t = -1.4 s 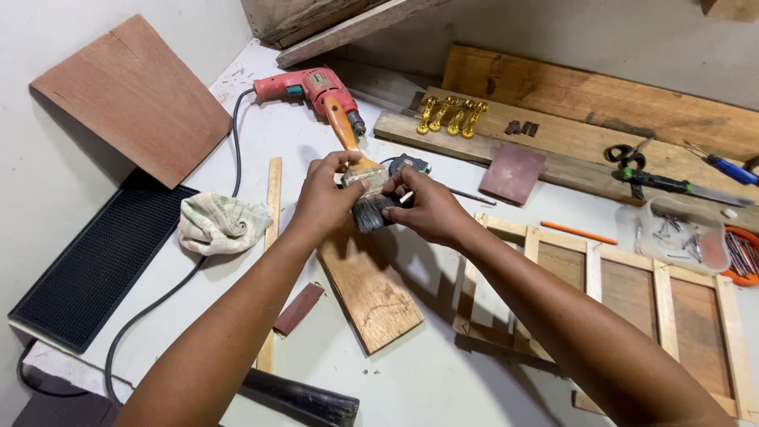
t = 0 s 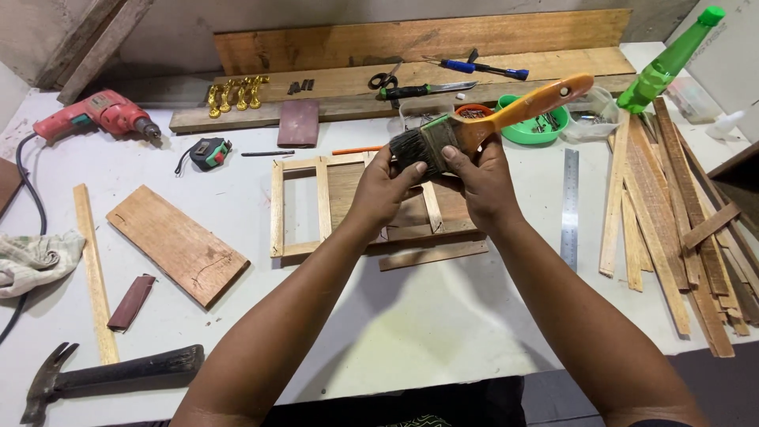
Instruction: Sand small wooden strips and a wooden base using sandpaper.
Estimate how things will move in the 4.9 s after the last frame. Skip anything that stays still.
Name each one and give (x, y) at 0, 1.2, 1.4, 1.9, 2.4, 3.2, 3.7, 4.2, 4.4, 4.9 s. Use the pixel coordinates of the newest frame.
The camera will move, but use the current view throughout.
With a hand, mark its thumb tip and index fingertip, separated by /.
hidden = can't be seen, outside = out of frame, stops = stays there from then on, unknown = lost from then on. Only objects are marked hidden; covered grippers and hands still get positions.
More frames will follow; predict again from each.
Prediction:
paintbrush with orange handle: (477, 129) (536, 178) (547, 171) (534, 143) (505, 129) (500, 146) (490, 135) (536, 167) (527, 192) (538, 199)
left hand: (422, 164)/(417, 145) (531, 217)/(518, 175) (526, 210)/(527, 166) (484, 215)/(470, 170) (480, 224)/(460, 170) (480, 229)/(454, 181) (482, 227)/(454, 173) (482, 213)/(460, 167) (504, 223)/(506, 178) (585, 186)/(587, 155)
right hand: (447, 150)/(462, 122) (539, 192)/(546, 171) (539, 193)/(535, 177) (523, 165)/(532, 144) (498, 152)/(511, 130) (497, 176)/(497, 155) (485, 155)/(488, 138) (532, 179)/(536, 163) (526, 207)/(531, 190) (594, 174)/(603, 165)

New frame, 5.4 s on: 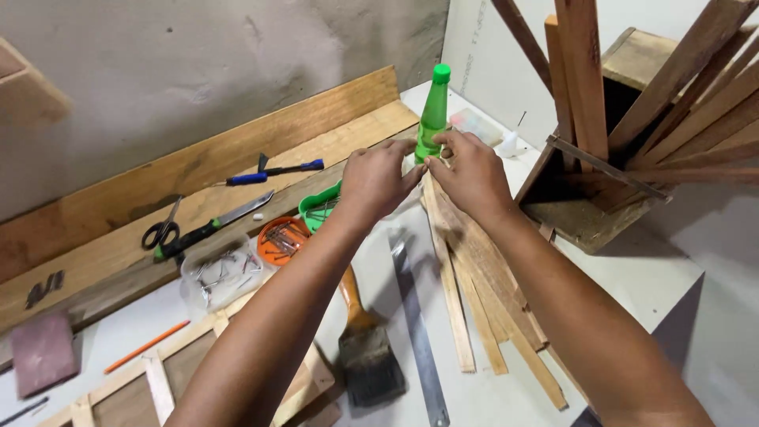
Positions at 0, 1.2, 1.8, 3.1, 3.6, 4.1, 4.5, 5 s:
green plastic bottle: (433, 119) (445, 122) (435, 204) (422, 329) (422, 324) (432, 331) (427, 333) (425, 333)
green bottle cap: (441, 72) (451, 81) (450, 157) (366, 311) (364, 318) (368, 346) (370, 335) (361, 345)
left hand: (426, 169)/(414, 144) (441, 132)/(432, 105) (429, 218)/(422, 187) (369, 349)/(361, 310) (379, 331)/(346, 332) (376, 388)/(381, 344) (369, 330)/(346, 353) (361, 383)/(363, 347)
right hand: (428, 161)/(438, 139) (440, 117)/(458, 96) (433, 218)/(454, 188) (395, 360)/(391, 304) (395, 378)/(387, 316) (406, 390)/(394, 331) (397, 388)/(384, 330) (398, 388)/(382, 334)

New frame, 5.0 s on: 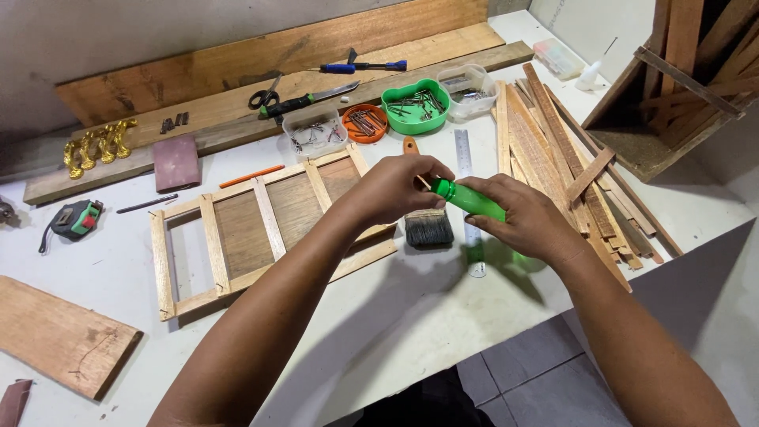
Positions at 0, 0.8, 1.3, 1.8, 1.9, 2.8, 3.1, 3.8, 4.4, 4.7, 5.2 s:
green plastic bottle: (484, 210) (468, 207) (429, 175) (424, 170) (422, 171) (421, 182) (425, 191) (408, 168) (408, 176) (407, 192) (382, 208)
green bottle cap: (441, 186) (420, 184) (367, 149) (371, 162) (371, 164) (370, 176) (365, 184) (349, 160) (349, 170) (350, 182) (336, 189)
left hand: (445, 204)/(447, 183) (428, 202)/(427, 177) (378, 150)/(368, 154) (374, 175)/(373, 158) (374, 175)/(373, 159) (374, 188)/(374, 172) (369, 196)/(368, 182) (353, 166)/(349, 150) (354, 181)/(352, 163) (356, 196)/(356, 180) (335, 192)/(340, 182)
right hand: (468, 224)/(461, 181) (452, 220)/(443, 177) (421, 187)/(408, 149) (414, 182)/(401, 148) (414, 184)/(401, 150) (414, 196)/(400, 165) (419, 206)/(403, 174) (399, 182)/(387, 151) (398, 191)/(386, 159) (397, 209)/(381, 172) (370, 228)/(355, 180)

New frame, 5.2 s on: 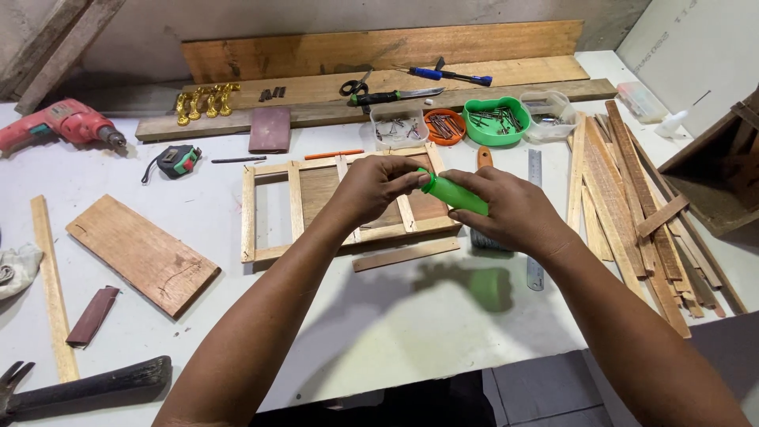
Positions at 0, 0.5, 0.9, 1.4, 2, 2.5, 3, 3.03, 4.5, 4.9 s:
green plastic bottle: (467, 202) (465, 214) (467, 215) (470, 213) (476, 212) (489, 183) (496, 134) (494, 131) (90, 113) (102, 120)
green bottle cap: (423, 178) (420, 163) (421, 160) (430, 161) (437, 161) (471, 128) (521, 79) (519, 75) (44, 61) (59, 71)
left hand: (425, 179)/(427, 173) (418, 172)/(431, 151) (421, 175)/(438, 138) (429, 165)/(437, 128) (435, 167)/(440, 134) (459, 150)/(459, 121) (486, 177)/(477, 135) (482, 175)/(472, 132) (103, 144)/(84, 116) (105, 146)/(94, 120)
right hand: (452, 218)/(446, 172) (444, 210)/(445, 172) (446, 209)/(446, 173) (449, 208)/(451, 171) (454, 205)/(454, 169) (476, 181)/(485, 142) (491, 130)/(510, 94) (486, 127)/(506, 92) (74, 127)/(72, 89) (93, 131)/(87, 94)

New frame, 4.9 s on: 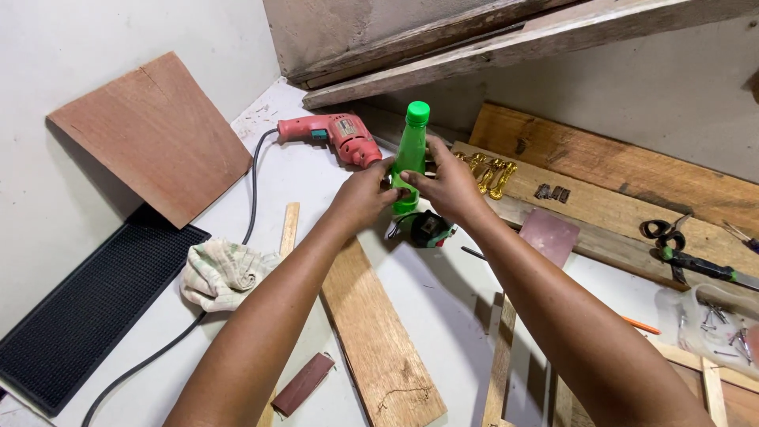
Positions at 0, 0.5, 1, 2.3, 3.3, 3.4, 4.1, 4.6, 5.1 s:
green plastic bottle: (409, 163) (434, 177) stops
green bottle cap: (417, 113) (436, 119) stops
left hand: (401, 192)/(401, 159) (433, 237)/(408, 190) outside/(662, 370) outside outside outside outside outside outside
right hand: (402, 176)/(415, 136) (461, 233)/(472, 192) (660, 426)/(668, 374) outside outside outside outside outside outside

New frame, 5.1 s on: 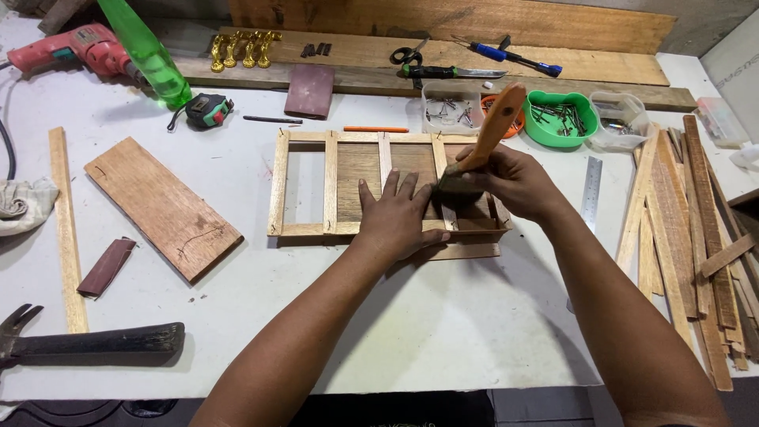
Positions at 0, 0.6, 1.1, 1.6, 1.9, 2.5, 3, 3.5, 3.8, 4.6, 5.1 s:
paintbrush with orange handle: (477, 157) (460, 123) (495, 123) (407, 142) (401, 117) (426, 143) (407, 146) (410, 141) (408, 92) (379, 89) (381, 97)
left hand: (449, 241)/(428, 184) (447, 238)/(428, 183) (441, 237)/(418, 169) (395, 248)/(366, 213) (390, 246)/(372, 224) (386, 241)/(372, 227) (385, 239)/(371, 231) (387, 241)/(373, 228) (391, 241)/(372, 229) (338, 196)/(341, 170) (366, 198)/(349, 175)
right hand: (471, 177)/(461, 159) (449, 137)/(448, 120) (479, 144)/(481, 125) (398, 161)/(397, 150) (397, 130)/(393, 117) (416, 165)/(414, 150) (398, 169)/(390, 154) (401, 162)/(399, 149) (393, 109)/(407, 85) (365, 96)/(371, 80) (365, 108)/(370, 92)

